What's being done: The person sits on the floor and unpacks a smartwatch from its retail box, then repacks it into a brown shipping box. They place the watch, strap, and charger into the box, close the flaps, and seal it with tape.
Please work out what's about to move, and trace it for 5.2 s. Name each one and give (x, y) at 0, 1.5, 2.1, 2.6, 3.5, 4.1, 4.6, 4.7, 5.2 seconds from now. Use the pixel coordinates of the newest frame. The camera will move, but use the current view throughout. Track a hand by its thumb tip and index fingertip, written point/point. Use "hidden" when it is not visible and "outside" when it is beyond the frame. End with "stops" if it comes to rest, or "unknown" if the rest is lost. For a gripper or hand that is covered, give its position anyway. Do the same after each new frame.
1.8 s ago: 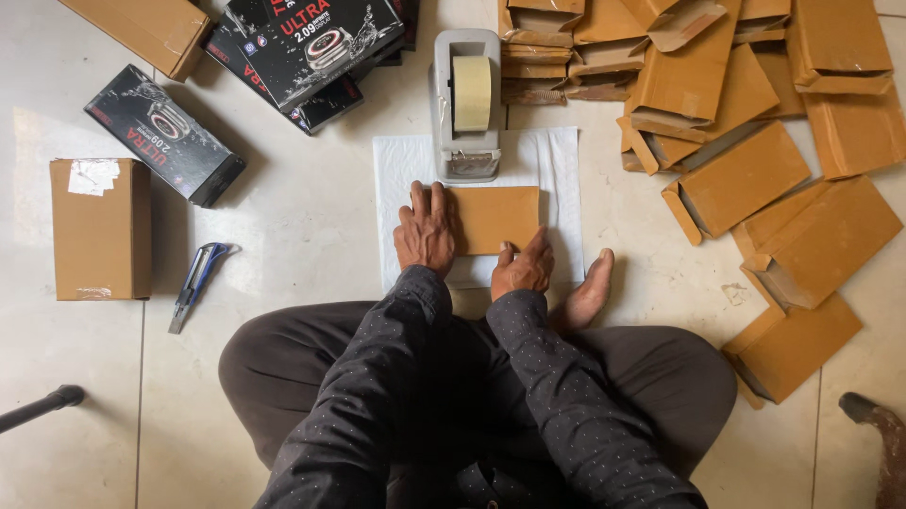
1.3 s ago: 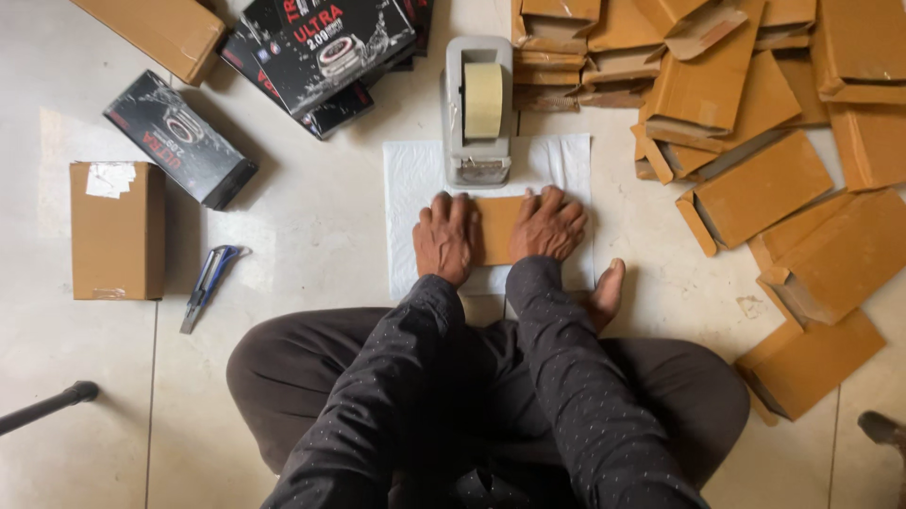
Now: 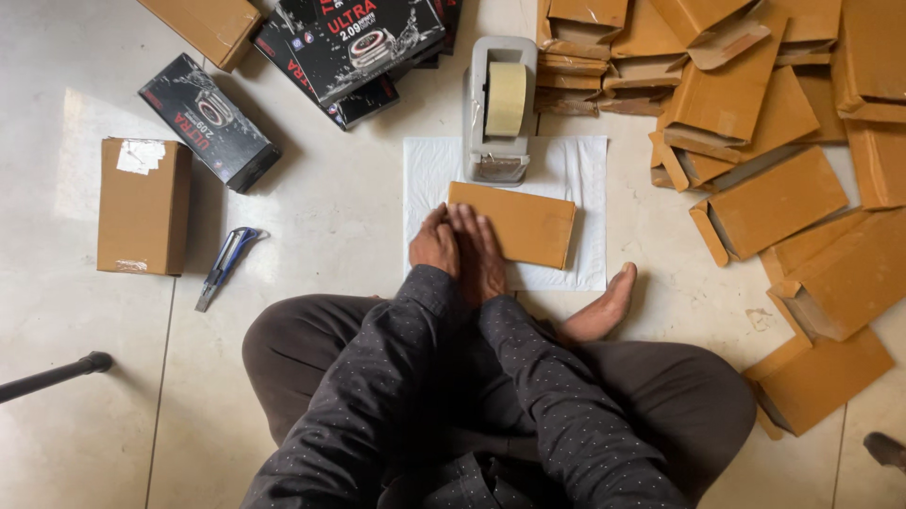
left hand: (440, 228)/(441, 210) (463, 189)/(456, 197) (504, 207)/(456, 186) (456, 198)/(452, 197) (440, 210)/(440, 223) (446, 178)/(408, 155) (459, 177)/(422, 150) (465, 186)/(429, 159) (498, 206)/(469, 191)
right hand: (455, 253)/(454, 208) (540, 197)/(588, 186) (528, 195)/(582, 188) (547, 193)/(577, 204) (516, 219)/(584, 199) (536, 214)/(577, 188) (534, 212)/(573, 186) (533, 210)/(572, 184) (530, 205)/(556, 187)

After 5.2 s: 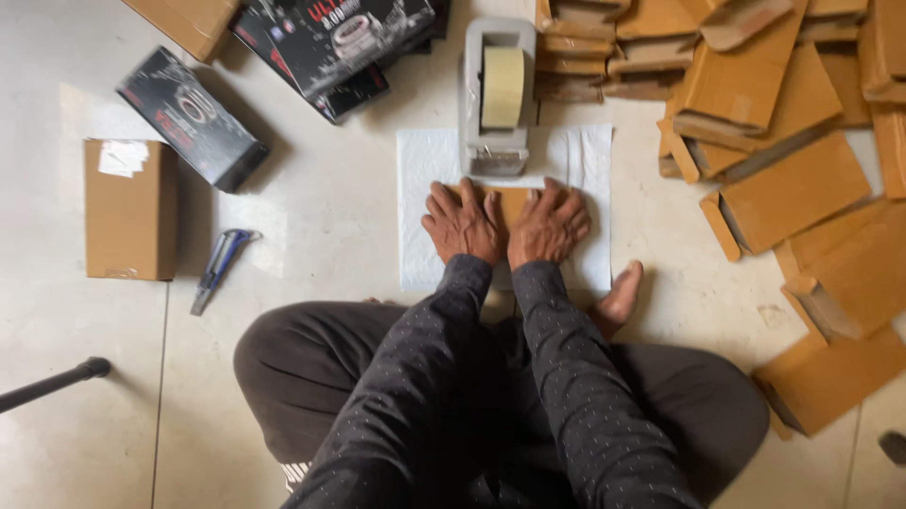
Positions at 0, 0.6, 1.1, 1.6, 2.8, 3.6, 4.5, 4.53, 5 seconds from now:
left hand: (493, 199)/(464, 183) (489, 195)/(460, 183) (485, 195)/(460, 178) (494, 197)/(435, 175) (473, 201)/(447, 172) (482, 199)/(447, 174) (493, 202)/(481, 179) stops
right hand: (527, 198)/(554, 179) (512, 203)/(545, 181) (514, 203)/(549, 177) (505, 215)/(561, 185) (515, 213)/(540, 178) (504, 206)/(541, 185) (499, 198)/(502, 181) (499, 197)/(505, 183) (504, 198)/(510, 185)

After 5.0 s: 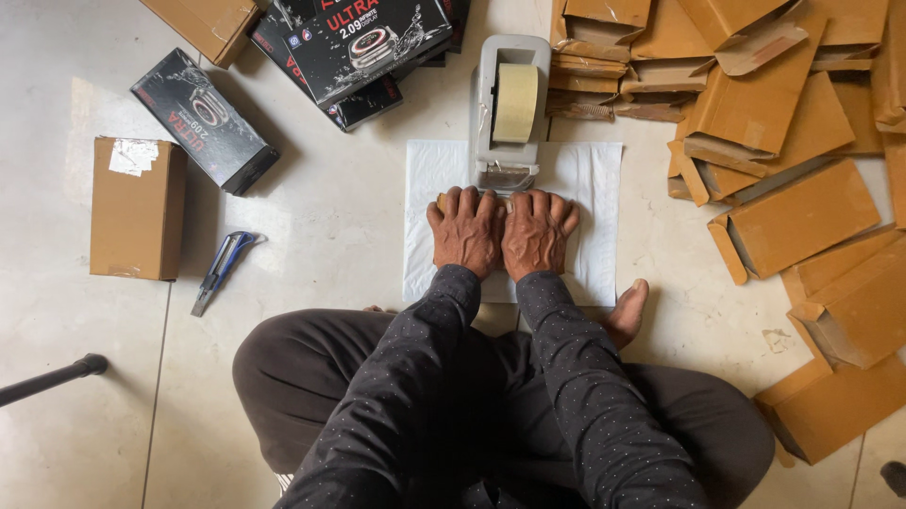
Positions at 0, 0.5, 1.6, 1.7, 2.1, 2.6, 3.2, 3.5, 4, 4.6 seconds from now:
sealed brown cardboard box: (503, 226) (502, 228) (503, 226) (503, 226) (503, 226) (504, 224) (510, 229) (521, 226) (512, 234) (510, 251)
left hand: (504, 221)/(491, 192) (503, 216)/(496, 197) (503, 213)/(490, 190) (503, 213)/(490, 191) (504, 213)/(490, 191) (505, 213)/(488, 187) (477, 278)/(501, 197) (464, 261)/(465, 196) (460, 227)/(438, 227) (497, 254)/(475, 244)
right hand: (513, 211)/(519, 198) (510, 211)/(517, 201) (510, 211)/(517, 197) (509, 210)/(519, 199) (510, 210)/(519, 198) (513, 215)/(531, 191) (525, 279)/(545, 199) (563, 248)/(573, 192) (527, 266)/(569, 226) (523, 268)/(546, 230)

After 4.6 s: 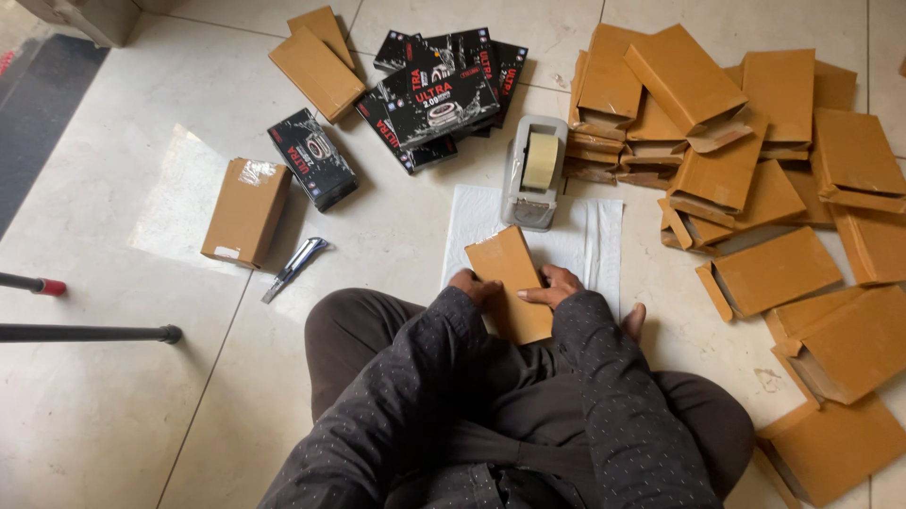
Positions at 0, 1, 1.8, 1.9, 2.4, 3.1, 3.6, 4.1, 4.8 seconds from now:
sealed brown cardboard box: (512, 286) (314, 50) (337, 64) stops
brown cardboard box with open flap: (773, 271) (773, 271) (773, 271) (773, 271) (762, 268) (715, 274) (654, 270) (659, 264) (659, 264)
black ULTRA smartwatch box (lid): (440, 103) (440, 103) (440, 103) (440, 103) (440, 103) (440, 103) (428, 89) (505, 222) (480, 243)
left hand: (502, 277)/(485, 276) (295, 99)/(308, 113) (504, 302)/(502, 285) (502, 303)/(499, 291) (506, 302)/(500, 291) (393, 150)/(396, 162) (390, 122)/(395, 133) (440, 214)/(441, 228) (485, 256)/(473, 276)
right hand: (522, 290)/(541, 267) (503, 281)/(506, 279) (633, 265)/(631, 267) (658, 272)/(656, 274) (713, 293)/(725, 291) (659, 291)/(672, 282) (576, 269)/(598, 263) (579, 223)/(552, 229) (485, 293)/(492, 273)

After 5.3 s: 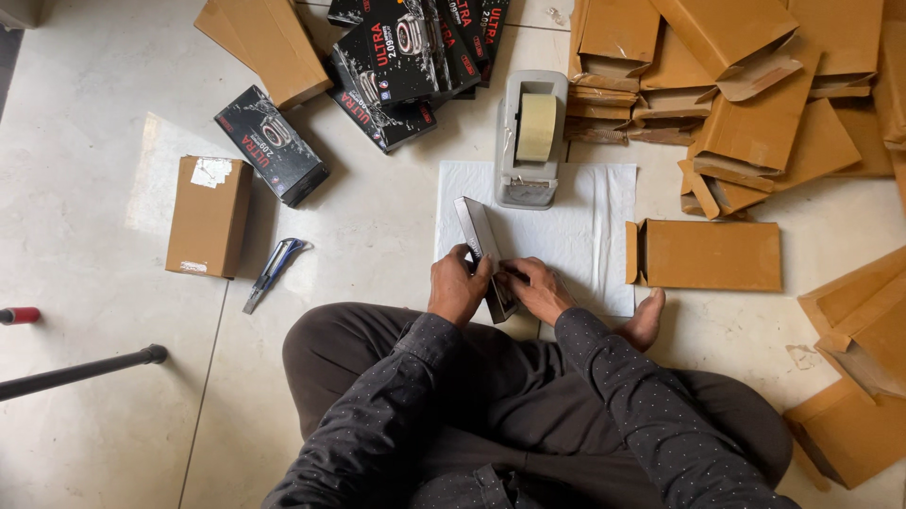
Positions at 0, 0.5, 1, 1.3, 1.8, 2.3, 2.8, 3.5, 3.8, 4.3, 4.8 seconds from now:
black ULTRA smartwatch box (lid): (481, 260) (480, 262) (490, 263) (498, 263) (504, 263) (502, 258) (492, 263) (484, 253) (482, 255) (462, 239) (467, 248)
white smartwatch box tray: hidden hidden hidden hidden (515, 263) (508, 258) (507, 262) (515, 250) (514, 253) (494, 254) (507, 234)
long black watch strap: hidden hidden hidden hidden hidden hidden hidden hidden hidden (487, 259) (509, 257)
left hand: (487, 255)/(471, 253) (484, 258)/(476, 267) (496, 259)/(482, 255) (501, 258)/(480, 256) (507, 260)/(488, 261) (496, 253)/(506, 258) (492, 258)/(494, 241) (498, 248)/(469, 238) (500, 250)/(460, 235) (465, 231)/(440, 232) (471, 228)/(476, 237)
right hand: (502, 276)/(504, 266) (499, 281)/(501, 275) (505, 277)/(507, 274) (512, 272)/(508, 273) (528, 273)/(522, 271) (511, 273)/(507, 237) (517, 276)/(501, 246) (523, 246)/(511, 241) (516, 260)/(502, 254) (519, 266)/(513, 256) (524, 266)/(536, 250)

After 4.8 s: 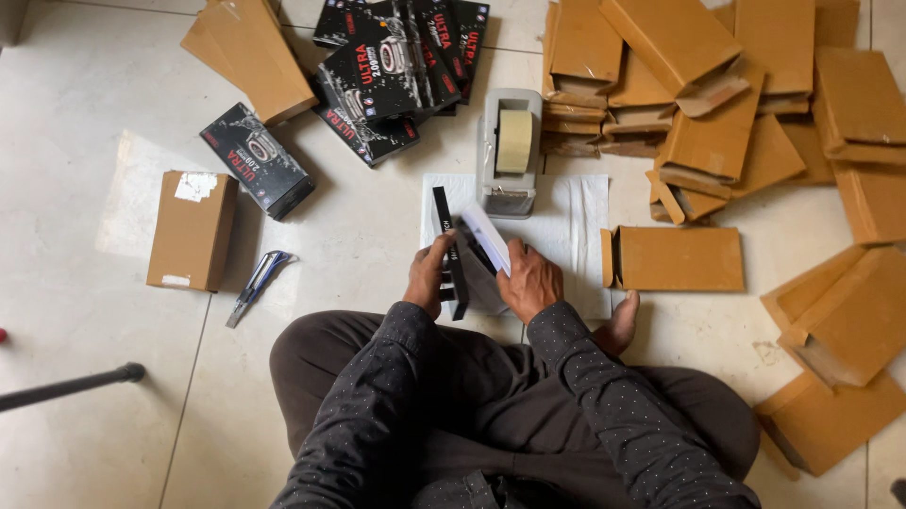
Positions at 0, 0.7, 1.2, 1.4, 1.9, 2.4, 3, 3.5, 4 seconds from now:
black ULTRA smartwatch box (lid): (449, 253) (406, 243) (401, 254) stops
white smartwatch box tray: (486, 240) (492, 223) (501, 233) (480, 259) (461, 252) (452, 230) (441, 226) (438, 219) (357, 178)
long black watch strap: (483, 263) (510, 259) stops
left hand: (453, 233)/(456, 244) (411, 229)/(396, 239) (436, 220)/(444, 209) (447, 217)/(462, 222) (424, 216)/(440, 228) (434, 233)/(440, 238) (421, 229)/(420, 230) (424, 230)/(424, 231) (353, 190)/(352, 187)
right hand: (503, 270)/(514, 255) (529, 246)/(529, 222) (521, 263)/(513, 242) (518, 245)/(513, 232) (488, 260)/(486, 266) (491, 259)/(488, 222) (492, 256)/(489, 237) (494, 254)/(496, 221) (505, 252)/(500, 242)

